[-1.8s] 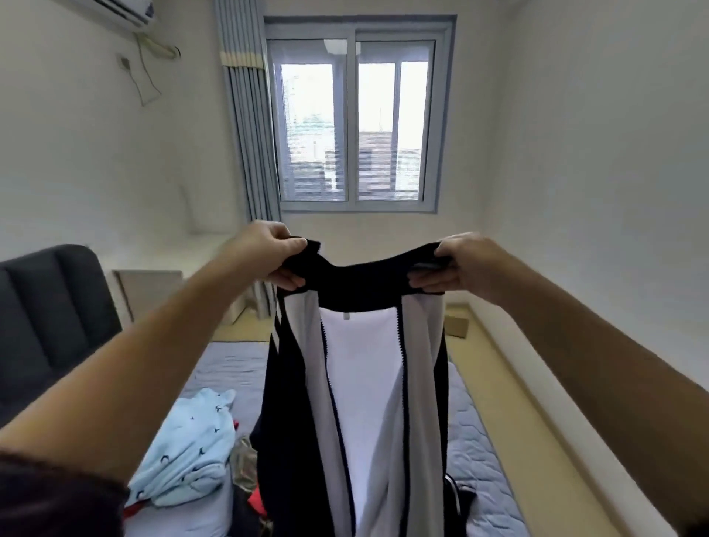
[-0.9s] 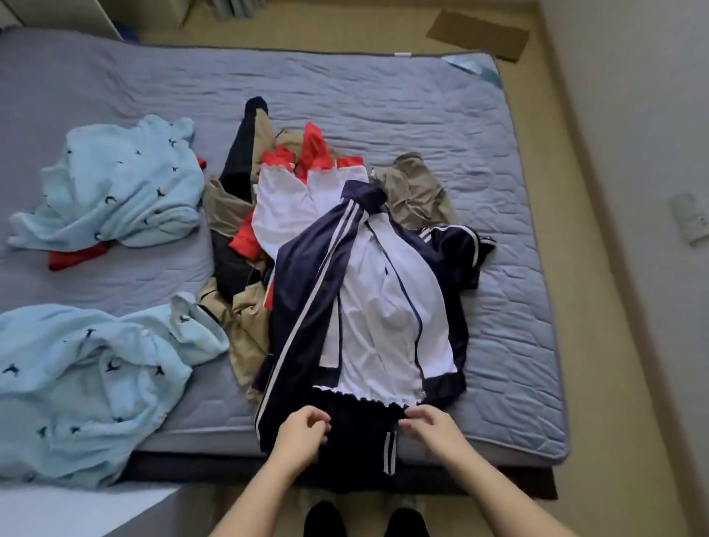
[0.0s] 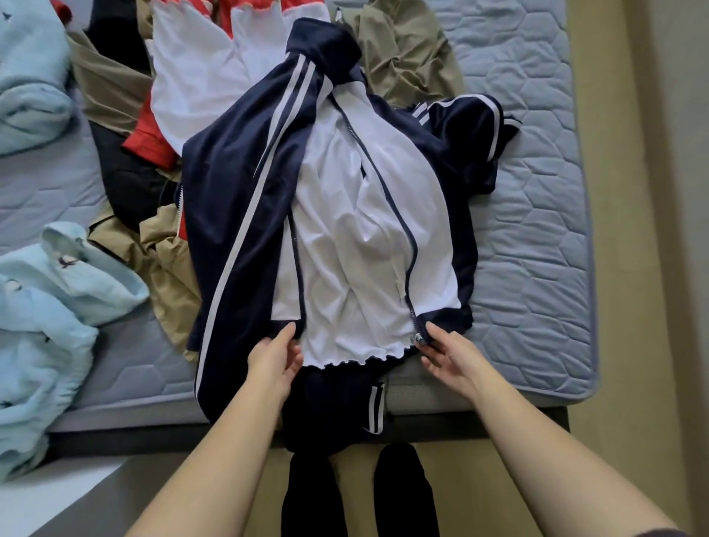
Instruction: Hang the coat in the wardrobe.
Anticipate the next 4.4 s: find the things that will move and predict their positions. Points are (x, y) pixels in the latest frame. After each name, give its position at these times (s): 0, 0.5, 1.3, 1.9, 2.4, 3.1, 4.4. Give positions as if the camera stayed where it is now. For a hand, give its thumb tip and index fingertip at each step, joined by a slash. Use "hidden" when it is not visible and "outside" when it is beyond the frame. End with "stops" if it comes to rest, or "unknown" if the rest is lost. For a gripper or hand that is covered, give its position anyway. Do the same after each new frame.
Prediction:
navy and white zip jacket: (332, 210) (338, 212) (323, 224) (319, 231) (323, 236) (323, 245) (324, 254)
left hand: (296, 324)/(291, 335) (326, 323)/(328, 330) (343, 315)/(349, 331) (335, 319)/(339, 341) (350, 326)/(339, 351) (320, 366)/(294, 399) (325, 256)/(317, 259)
right hand: (422, 325)/(433, 331) (398, 325)/(391, 329) (363, 336)/(356, 348) (354, 334)/(364, 366) (364, 329)/(372, 353) (358, 290)/(360, 294) (361, 243)/(362, 248)

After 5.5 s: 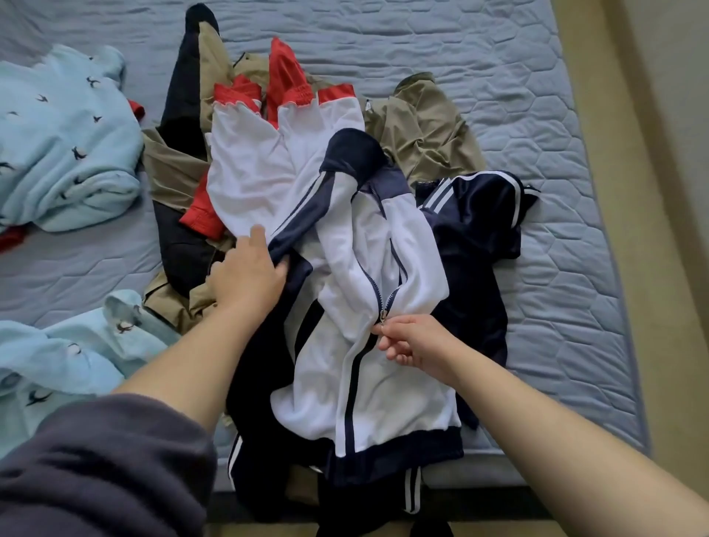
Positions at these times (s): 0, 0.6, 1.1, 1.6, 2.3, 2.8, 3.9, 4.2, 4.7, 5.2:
navy and white zip jacket: (354, 316) (352, 306) (356, 322) (365, 325) (401, 344) (379, 370) outside hidden hidden hidden
left hand: (278, 251)/(251, 238) (378, 332)/(367, 334) (335, 349)/(328, 356) (321, 361)/(326, 360) (419, 246)/(420, 243) (359, 329)/(353, 312) outside/(58, 501) unknown
right hand: (380, 329)/(372, 331) (389, 325)/(384, 329) (408, 260)/(404, 262) (432, 253)/(426, 256) (434, 350)/(431, 361) (414, 322)/(456, 250) (537, 446)/outside unknown

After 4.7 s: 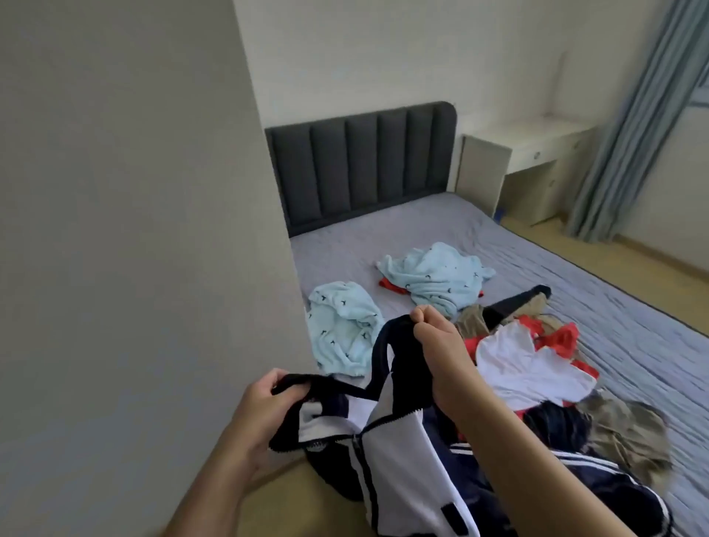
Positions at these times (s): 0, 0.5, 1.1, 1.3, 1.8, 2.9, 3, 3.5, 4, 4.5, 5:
navy and white zip jacket: (393, 454) outside hidden hidden hidden hidden hidden hidden hidden hidden hidden
right hand: (415, 340)/(412, 328) outside unknown

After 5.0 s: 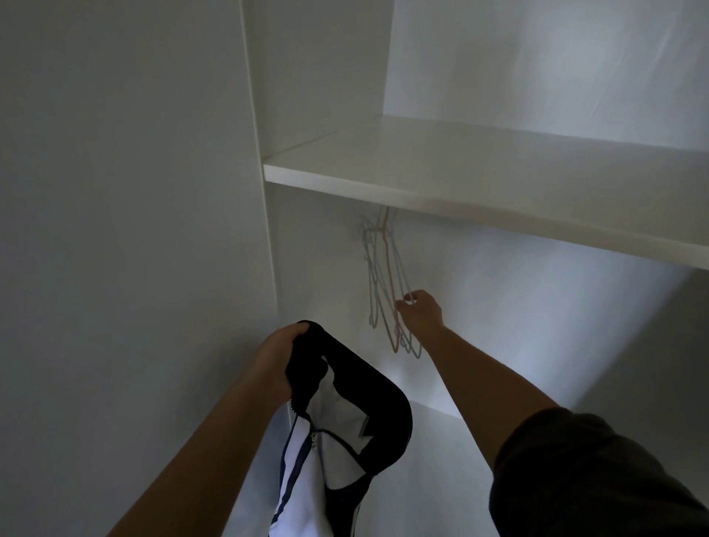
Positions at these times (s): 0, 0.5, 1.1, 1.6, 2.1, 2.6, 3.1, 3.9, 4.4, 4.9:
navy and white zip jacket: (332, 437) (334, 442) (347, 441) (350, 439) (388, 451) (463, 469) (493, 497) (526, 512) (523, 497) (502, 518)
white wire hanger: (399, 288) (400, 290) (395, 285) (419, 276) (485, 298) (560, 438) (659, 488) (585, 473) (585, 480) (549, 465)
left hand: (311, 327)/(322, 337) (314, 332)/(322, 344) (321, 334)/(330, 346) (334, 331)/(344, 343) (393, 328)/(401, 337) (468, 334)/(477, 349) (493, 369)/(501, 387) (465, 322)/(477, 334) (489, 325)/(489, 338) (531, 348)/(498, 365)
right hand: (397, 300)/(404, 297) (405, 298)/(402, 315) (388, 313)/(392, 318) (432, 281)/(422, 294) (510, 312)/(497, 326) (570, 419)/(567, 438) outside (643, 499)/outside (651, 508)/outside (560, 441)/(563, 485)

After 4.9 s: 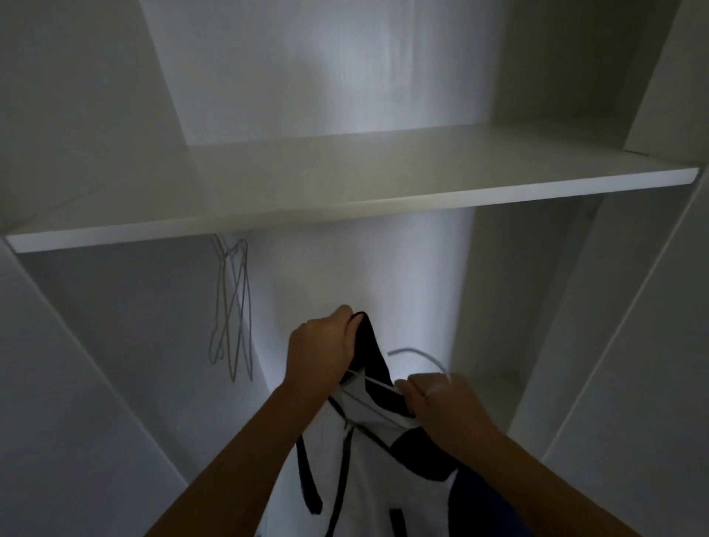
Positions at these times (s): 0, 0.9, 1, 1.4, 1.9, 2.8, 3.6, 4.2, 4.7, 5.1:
navy and white zip jacket: (377, 460) (412, 433) (416, 427) (433, 412) (436, 358) (436, 310) (443, 326) (454, 325) (454, 324) (433, 324)
white wire hanger: (399, 396) (422, 345) (450, 337) (448, 314) (452, 264) (452, 233) (459, 245) stops
left hand: (354, 313)/(339, 337) (377, 336)/(370, 348) (374, 304)/(374, 319) (401, 332)/(400, 328) (396, 272)/(386, 285) (396, 236)/(394, 248) (387, 257)/(394, 260) (422, 333)/(410, 313) (431, 327)/(421, 333) (412, 331)/(402, 337)
right hand: (399, 374)/(413, 406) (430, 341)/(429, 354) (435, 342)/(433, 355) (450, 311)/(454, 325) (454, 263)/(461, 280) (455, 219)/(453, 228) (428, 306)/(435, 316) (451, 314)/(456, 312) (448, 277)/(451, 282) (443, 271)/(444, 282)

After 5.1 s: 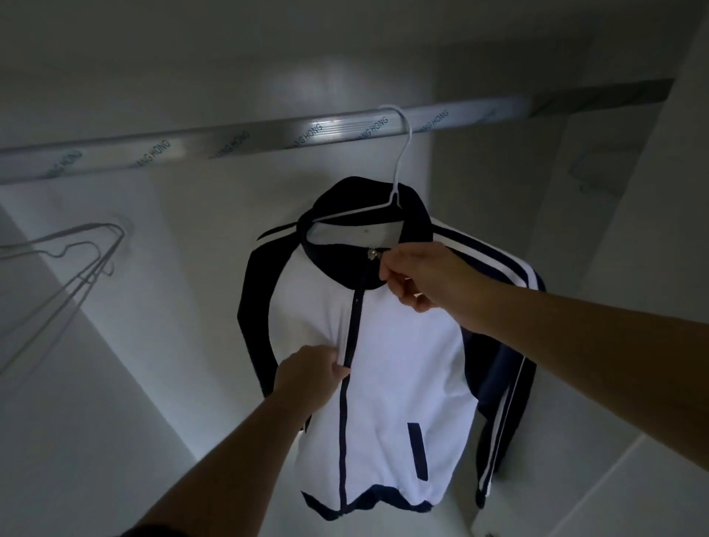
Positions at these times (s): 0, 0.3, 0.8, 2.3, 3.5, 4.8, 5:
navy and white zip jacket: (377, 354) (384, 335) (419, 325) (390, 350) (401, 330) (422, 362) (428, 380)
white wire hanger: (392, 204) (395, 187) (419, 168) (399, 179) (397, 153) (441, 122) (446, 123)
left hand: (348, 361)/(331, 375) (326, 245)/(313, 229) (418, 212)/(409, 230) (346, 235)/(310, 229) (316, 198)/(317, 199) (423, 217)/(398, 200) (410, 223)/(382, 185)
right hand: (383, 258)/(385, 280) (493, 276)/(491, 261) (509, 317)/(519, 314) (486, 254)/(480, 260) (483, 260)/(484, 281) (607, 393)/(582, 349) (658, 403)/(619, 342)

